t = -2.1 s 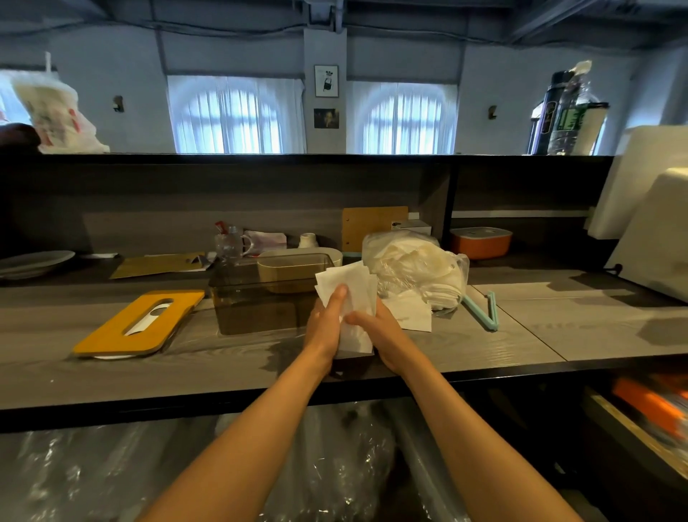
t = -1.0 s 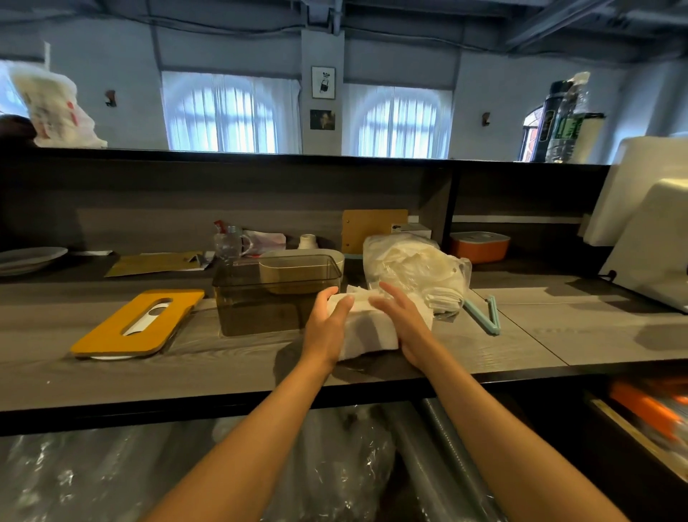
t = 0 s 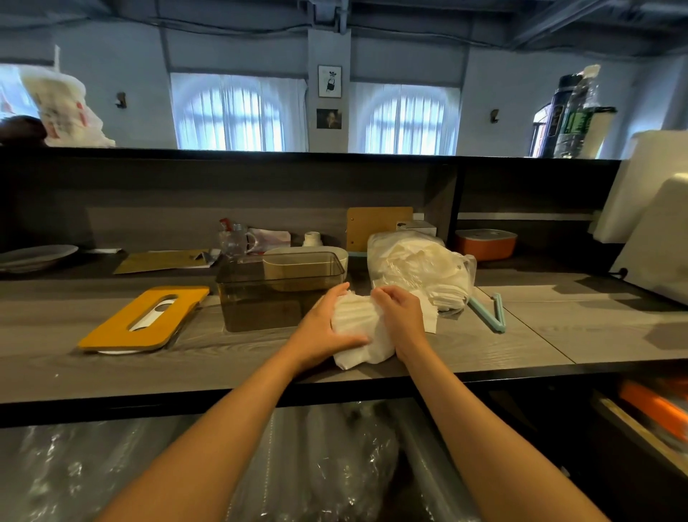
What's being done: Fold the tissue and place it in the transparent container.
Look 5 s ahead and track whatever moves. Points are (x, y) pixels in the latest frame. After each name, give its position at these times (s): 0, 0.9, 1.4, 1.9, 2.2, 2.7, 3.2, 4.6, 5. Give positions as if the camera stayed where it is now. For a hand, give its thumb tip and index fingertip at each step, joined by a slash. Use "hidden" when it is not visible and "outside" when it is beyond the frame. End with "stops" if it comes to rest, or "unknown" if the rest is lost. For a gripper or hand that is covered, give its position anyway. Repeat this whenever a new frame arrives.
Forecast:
left hand: (372, 338)/(349, 282) (359, 325)/(338, 280) (348, 309)/(340, 286) (353, 306)/(346, 290) (355, 326)/(346, 284) (355, 326)/(350, 291) (353, 308)/(353, 293) (340, 294)/(346, 284) (337, 296)/(344, 279)
right hand: (374, 290)/(369, 293) (366, 291)/(362, 287) (394, 253)/(388, 249) (375, 307)/(370, 303) (384, 284)/(383, 274) (370, 282)/(369, 294) (361, 291)/(366, 285) (382, 293)/(372, 297) (393, 297)/(379, 295)

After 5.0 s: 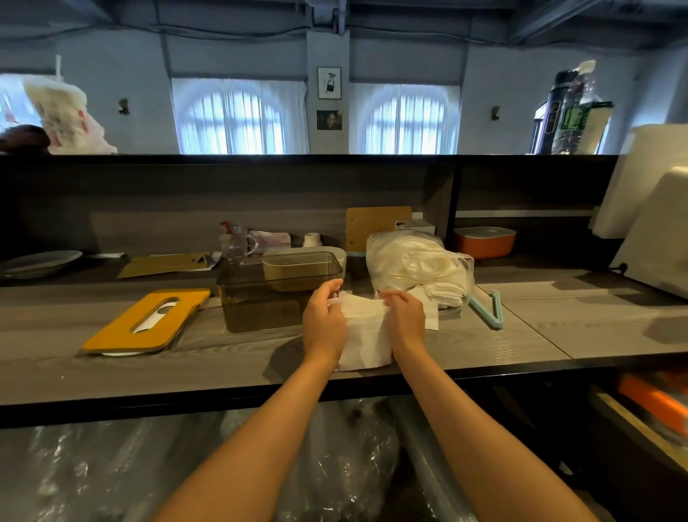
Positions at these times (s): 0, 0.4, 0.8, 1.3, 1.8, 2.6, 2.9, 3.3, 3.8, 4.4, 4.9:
stack of white tissues: (363, 333) (365, 337) (366, 310) (362, 310) (345, 304) (340, 324) (345, 326) (343, 329) (342, 327) (344, 329) (340, 332)
left hand: (335, 295)/(341, 279) (384, 331)/(369, 288) (386, 306)/(367, 302) (363, 274)/(356, 292) (332, 278)/(323, 280) (318, 293)/(307, 288) (322, 294)/(326, 293) (319, 290)/(324, 283) (320, 289)/(317, 277) (321, 290)/(324, 287) (308, 290)/(315, 290)
right hand: (390, 295)/(377, 293) (403, 278)/(379, 286) (425, 277)/(390, 282) (398, 274)/(372, 280) (354, 287)/(343, 293) (344, 296)/(361, 282) (353, 283)/(356, 286) (357, 290)/(353, 295) (359, 289)/(359, 294) (362, 293)/(355, 289) (361, 276)/(342, 287)

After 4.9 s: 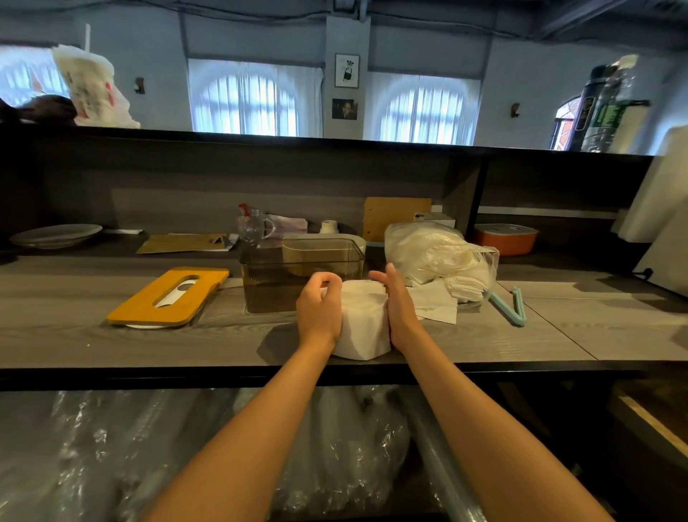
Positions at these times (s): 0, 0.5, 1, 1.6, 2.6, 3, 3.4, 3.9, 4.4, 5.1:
stack of white tissues: (361, 320) (357, 322) (354, 324) (357, 317) (357, 324) (355, 323) (336, 285) (300, 295) (299, 300) (307, 301)
left hand: (332, 275)/(338, 276) (320, 281)/(329, 277) (340, 291)/(342, 280) (356, 313)/(354, 272) (375, 329)/(359, 295) (377, 330)/(353, 301) (347, 247)/(346, 276) (281, 260)/(293, 286) (279, 271)/(293, 293) (265, 272)/(316, 284)
right hand: (385, 264)/(365, 274) (375, 283)/(367, 277) (363, 287)/(362, 279) (375, 270)/(368, 274) (395, 268)/(365, 278) (388, 271)/(362, 278) (398, 262)/(355, 276) (329, 310)/(324, 304) (342, 298)/(334, 297) (312, 224)/(315, 239)

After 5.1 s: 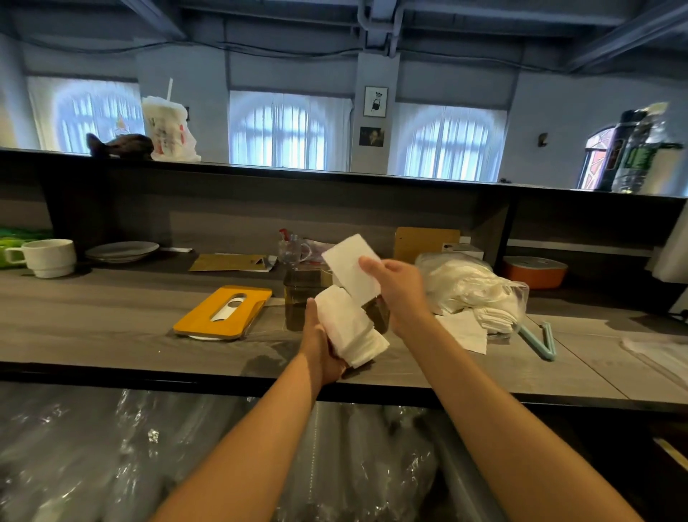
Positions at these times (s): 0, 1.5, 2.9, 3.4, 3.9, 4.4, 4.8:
stack of white tissues: (348, 325) (352, 326) (340, 318) (348, 330) (349, 332) (353, 344) (354, 344)
left hand: (312, 296)/(356, 310) (340, 306)/(359, 319) (331, 301)/(334, 304) (341, 331)/(329, 303) (327, 300)/(323, 297) (330, 304)/(333, 304) (337, 306)/(347, 319)
right hand: (360, 258)/(361, 270) (364, 301)/(364, 307) (366, 295)/(351, 317) (359, 337)/(367, 302) (359, 304)/(370, 298) (361, 307)/(362, 314) (374, 301)/(365, 313)

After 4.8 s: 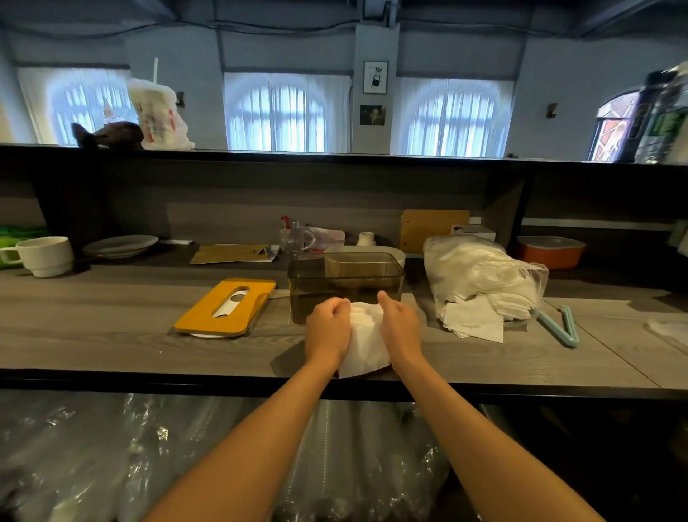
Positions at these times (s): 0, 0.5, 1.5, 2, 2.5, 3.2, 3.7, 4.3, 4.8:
stack of white tissues: (363, 338) (337, 258) (318, 230) (310, 284) (310, 291) stops
left hand: (343, 298)/(354, 312) (306, 215)/(309, 239) (299, 210)/(306, 229) (282, 235)/(291, 260) (283, 237)/(291, 265) (279, 232)/(287, 259) (278, 229)/(286, 256) (299, 193)/(307, 208) (451, 250)/(463, 249)
right hand: (382, 292)/(373, 305) (334, 239)/(355, 228) (317, 220)/(327, 231) (302, 277)/(320, 277) (308, 259)/(316, 276) (314, 236)/(321, 255) (319, 234)/(323, 256) (337, 199)/(319, 215) (501, 256)/(485, 256)

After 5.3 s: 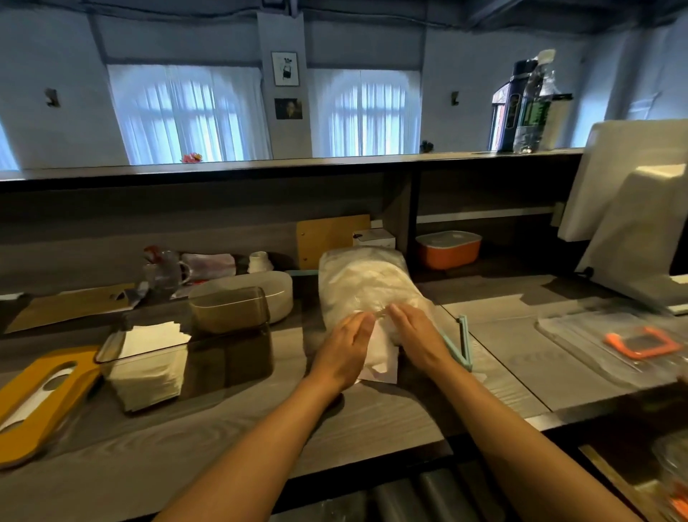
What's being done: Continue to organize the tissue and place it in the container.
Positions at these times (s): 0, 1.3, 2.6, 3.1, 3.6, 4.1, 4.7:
loose bunch of white tissues: (380, 353) (357, 332) (330, 302) (332, 309) (335, 317) (326, 318) (327, 320)
left hand: (373, 311)/(374, 313) (342, 295)/(349, 323) (316, 295)/(317, 303) (319, 303)/(319, 302) (309, 284)/(333, 290) (313, 294)/(313, 297) (306, 292)/(309, 304)
right hand: (390, 300)/(381, 317) (372, 342)/(376, 322) (350, 278)/(356, 287) (352, 281)/(368, 284) (342, 293)/(352, 299) (333, 281)/(336, 289) (323, 304)/(331, 309)

